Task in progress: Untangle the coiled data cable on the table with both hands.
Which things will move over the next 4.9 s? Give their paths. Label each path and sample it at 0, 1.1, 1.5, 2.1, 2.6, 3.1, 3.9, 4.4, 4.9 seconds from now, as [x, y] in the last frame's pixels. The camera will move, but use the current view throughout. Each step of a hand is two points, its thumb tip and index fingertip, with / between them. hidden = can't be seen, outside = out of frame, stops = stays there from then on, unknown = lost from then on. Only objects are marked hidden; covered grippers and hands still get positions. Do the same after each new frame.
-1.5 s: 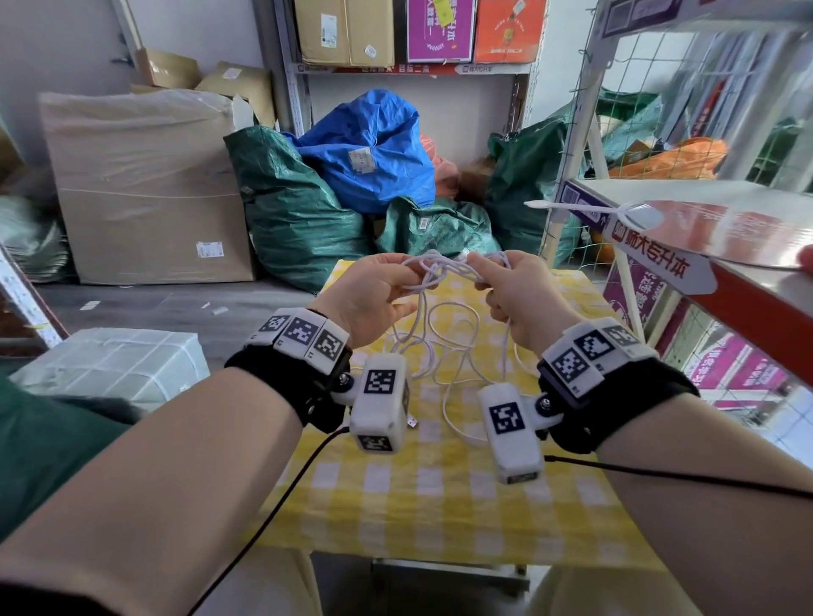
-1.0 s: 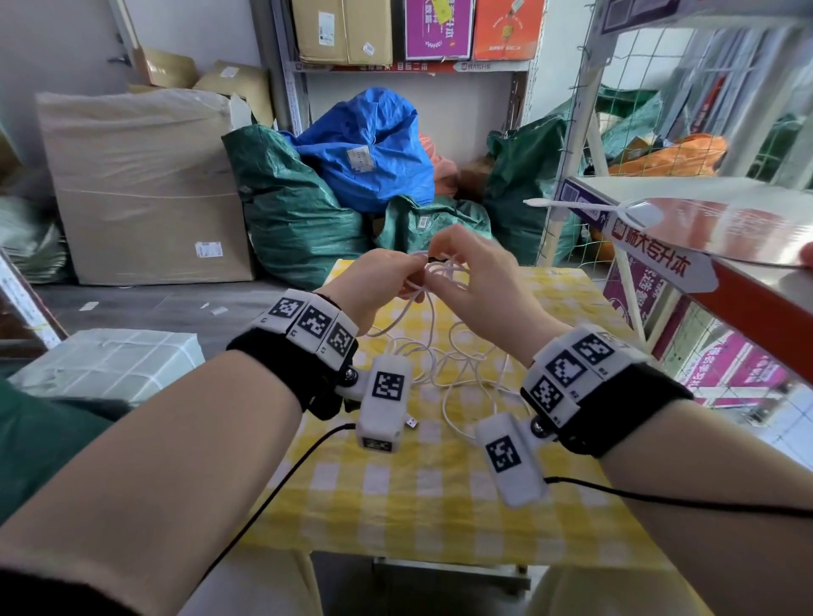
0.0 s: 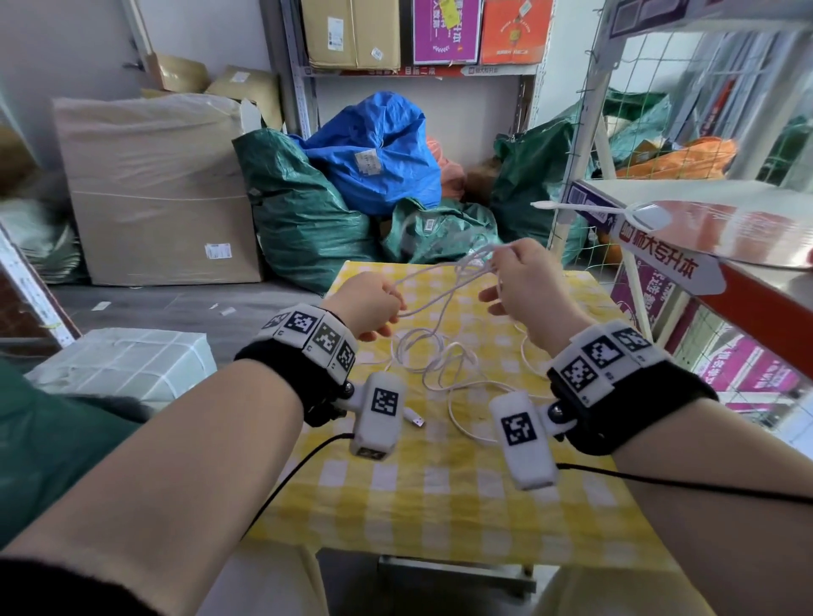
white data cable: [442, 324] [409, 311] [410, 322] [435, 354] [413, 342] [422, 348] [423, 337] [428, 368] [445, 362]
left hand: [389, 303]/[403, 310] [370, 267]/[378, 276] [369, 243]/[348, 206] [446, 299]/[440, 308] [370, 278]/[375, 305] [421, 254]/[407, 313] [341, 276]/[343, 307] [392, 260]/[411, 291] [420, 307]/[415, 357]
right hand: [504, 246]/[491, 261] [473, 266]/[475, 269] [462, 251]/[468, 263] [507, 222]/[506, 246] [527, 271]/[514, 274] [427, 261]/[436, 284] [511, 261]/[510, 291] [430, 322]/[421, 316] [450, 294]/[436, 297]

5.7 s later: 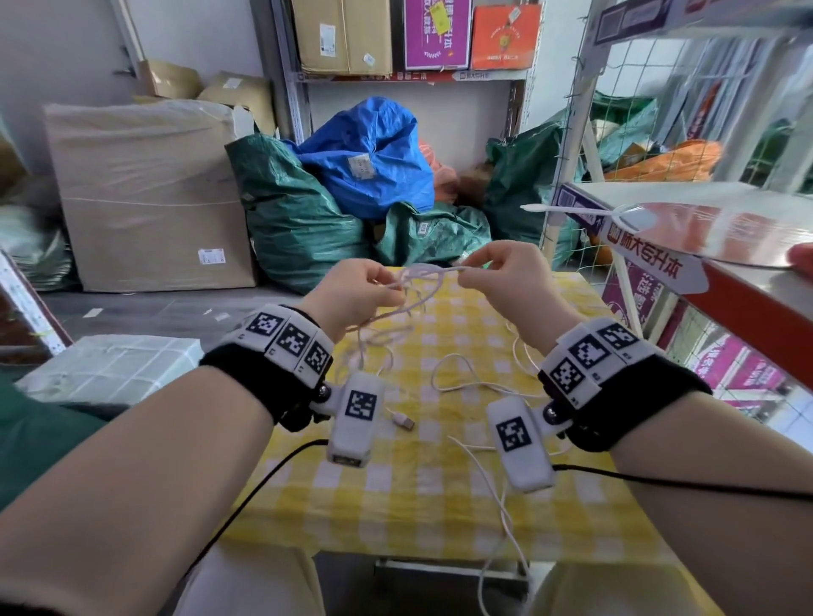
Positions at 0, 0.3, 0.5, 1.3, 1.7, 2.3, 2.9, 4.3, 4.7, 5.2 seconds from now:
white data cable: [406, 305] [380, 311] [379, 312] [393, 331] [375, 332] [383, 334] [390, 338] [329, 263] [391, 330] [423, 323]
left hand: [404, 295]/[400, 291] [352, 272]/[344, 275] [350, 269]/[354, 288] [427, 310]/[429, 294] [414, 299]/[387, 294] [408, 282]/[409, 280] [416, 307]/[416, 310] [290, 261]/[292, 263] [370, 268]/[384, 275] [407, 308]/[411, 311]
right hand: [461, 276]/[462, 276] [454, 276]/[471, 288] [454, 263]/[456, 289] [469, 253]/[461, 279] [505, 257]/[495, 287] [440, 286]/[429, 278] [421, 289]/[422, 290] [447, 273]/[451, 281] [413, 327]/[423, 310] [446, 289]/[439, 302]

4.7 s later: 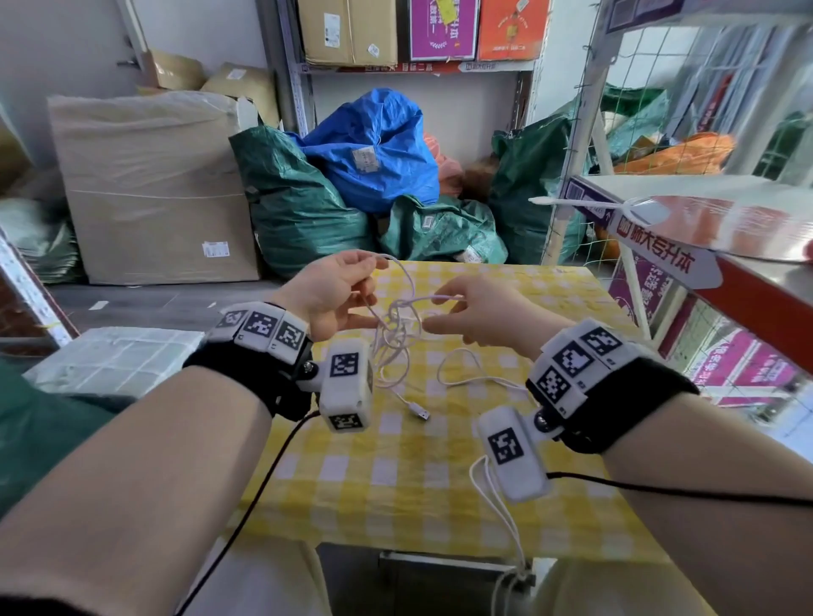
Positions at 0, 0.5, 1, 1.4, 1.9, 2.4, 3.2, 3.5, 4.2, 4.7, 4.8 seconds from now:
white data cable: [398, 324] [430, 317] [459, 314] [463, 307] [436, 290] [425, 296] [435, 330] [430, 314] [417, 326] [424, 327] [432, 323]
left hand: [377, 261]/[391, 268] [414, 302]/[418, 305] [408, 355]/[417, 348] [423, 338]/[425, 354] [403, 307]/[404, 314] [395, 259]/[397, 293] [416, 282]/[420, 299] [385, 277]/[391, 293] [379, 279]/[385, 298] [367, 273]/[376, 293] [350, 274]/[361, 294]
right hand: [421, 321]/[430, 304] [454, 283]/[446, 296] [485, 261]/[474, 270] [501, 262]/[491, 263] [471, 278]/[475, 288] [466, 301]/[466, 310] [431, 279]/[441, 294] [485, 255]/[478, 264] [500, 269]/[480, 274] [482, 244]/[479, 266] [514, 250]/[510, 269]

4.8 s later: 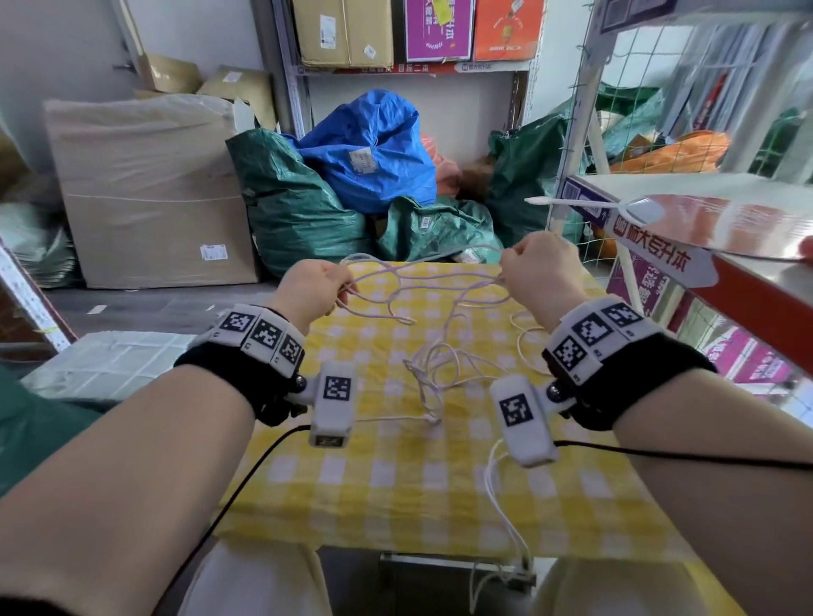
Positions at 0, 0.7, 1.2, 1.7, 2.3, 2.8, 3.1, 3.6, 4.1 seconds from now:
white data cable: [429, 324] [424, 330] [425, 356] [419, 352] [415, 358] [422, 349] [414, 337] [419, 320] [405, 296]
left hand: [347, 276]/[357, 296] [348, 274]/[352, 293] [395, 266]/[398, 291] [360, 272]/[368, 289] [358, 240]/[352, 254] [430, 310]/[423, 302] [383, 301]/[388, 298] [377, 294]/[385, 290] [371, 263]/[387, 272]
right hand: [510, 251]/[507, 270] [515, 238]/[502, 247] [417, 275]/[417, 288] [505, 242]/[492, 245] [432, 323]/[429, 324] [420, 298]/[417, 290] [439, 298]/[440, 290] [476, 294]/[473, 292] [441, 274]/[473, 263]

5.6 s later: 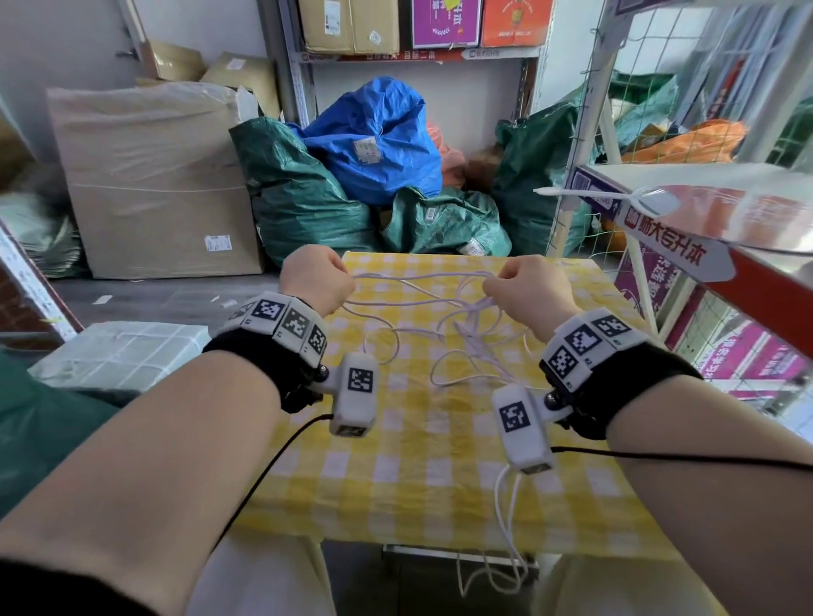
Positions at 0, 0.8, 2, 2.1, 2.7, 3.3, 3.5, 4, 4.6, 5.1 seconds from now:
white data cable: [451, 315] [391, 330] [396, 360] [398, 360] [413, 391] [441, 391] [437, 382] [437, 365] [425, 365] [411, 365]
left hand: [345, 283]/[354, 286] [245, 288]/[253, 296] [308, 273]/[314, 271] [324, 261]/[330, 266] [373, 326]/[384, 338] [441, 407]/[438, 382] [432, 381]/[432, 376] [406, 387]/[413, 376] [399, 362]/[426, 357] [394, 328]/[416, 317]
right hand: [490, 285]/[495, 296] [530, 289]/[546, 307] [442, 342]/[436, 328] [418, 346]/[416, 327] [467, 342]/[447, 341] [430, 369]/[434, 368] [412, 358]/[408, 354] [440, 300]/[439, 302] [414, 317]/[425, 304] [408, 345]/[433, 337]

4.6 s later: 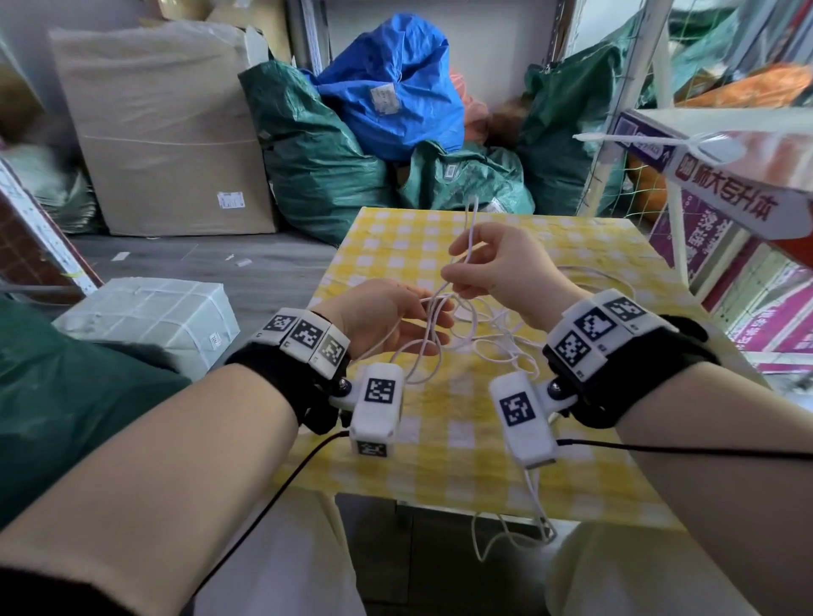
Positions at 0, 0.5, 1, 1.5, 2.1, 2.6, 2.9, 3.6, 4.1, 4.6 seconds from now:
white data cable: [451, 324] [436, 324] [439, 313] [439, 316] [434, 314] [448, 311] [432, 309] [427, 321] [421, 320] [435, 302]
left hand: [422, 321]/[451, 316] [417, 285]/[442, 273] [397, 250]/[404, 253] [423, 255]/[443, 257] [394, 248]/[404, 253] [402, 245]/[411, 253] [375, 247]/[367, 266] [399, 247]/[414, 254] [376, 239]/[396, 252] [406, 224]/[403, 216]
right hand: [441, 273]/[452, 258] [433, 303]/[460, 295] [518, 278]/[494, 298] [443, 310]/[439, 289] [527, 286]/[522, 273] [486, 260]/[480, 271] [564, 274]/[554, 280] [429, 299]/[420, 293] [489, 286]/[497, 295] [460, 234]/[451, 246]

